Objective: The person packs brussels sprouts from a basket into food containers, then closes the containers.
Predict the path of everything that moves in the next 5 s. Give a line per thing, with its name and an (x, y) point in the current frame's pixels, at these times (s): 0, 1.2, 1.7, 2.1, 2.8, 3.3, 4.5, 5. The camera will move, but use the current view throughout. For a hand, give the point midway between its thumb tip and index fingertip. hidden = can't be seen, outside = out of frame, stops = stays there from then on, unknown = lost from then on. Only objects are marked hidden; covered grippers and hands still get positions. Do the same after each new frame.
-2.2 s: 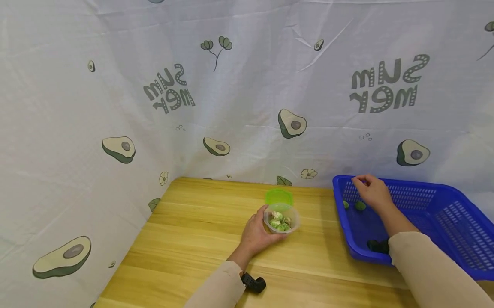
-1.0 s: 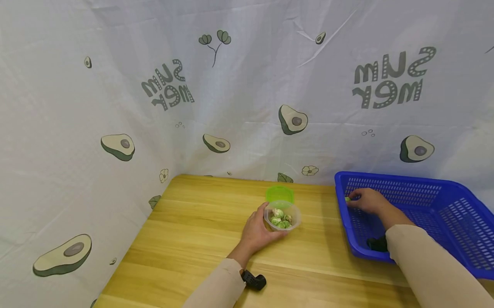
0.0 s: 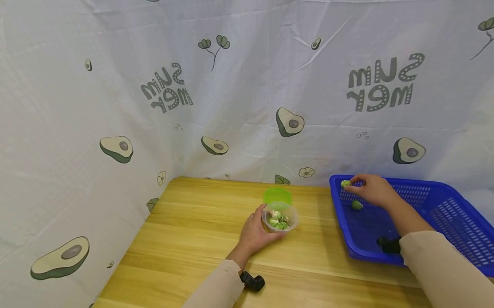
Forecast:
pale green brussels sprout: (346, 184) (292, 204) (284, 216) stops
right hand: (359, 187) (303, 209) (295, 220) (294, 219) (294, 219) (300, 204) (362, 168) (367, 193)

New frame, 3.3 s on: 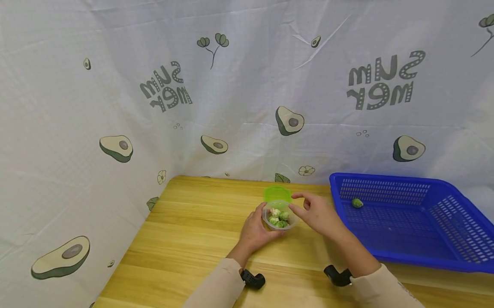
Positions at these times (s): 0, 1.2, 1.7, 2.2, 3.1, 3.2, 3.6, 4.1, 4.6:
darker green brussels sprout: (357, 203) (357, 203) (357, 203) (358, 201) (357, 192) (357, 191) (350, 179) (330, 179) (299, 198)
right hand: (300, 203) (362, 167) (367, 192) (369, 203) (367, 192) (367, 192) (356, 180) (336, 180) (306, 200)

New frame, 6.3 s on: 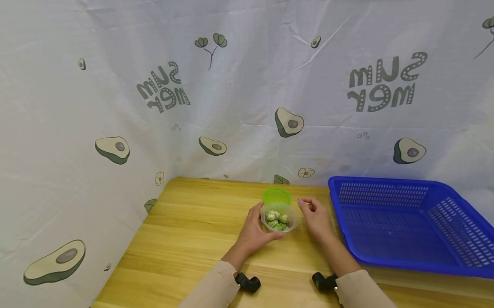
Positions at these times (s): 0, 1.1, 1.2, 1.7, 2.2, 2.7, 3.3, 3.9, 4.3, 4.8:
green plastic lid: (276, 198) (277, 198) (277, 198) (280, 190) (285, 186) (281, 210) (280, 215) (280, 216) (280, 216) hidden
left hand: (281, 216) (275, 203) (275, 204) (276, 195) (279, 191) (275, 216) stops
right hand: (309, 203) (301, 206) (301, 207) (305, 202) (310, 196) (307, 216) (305, 219) stops

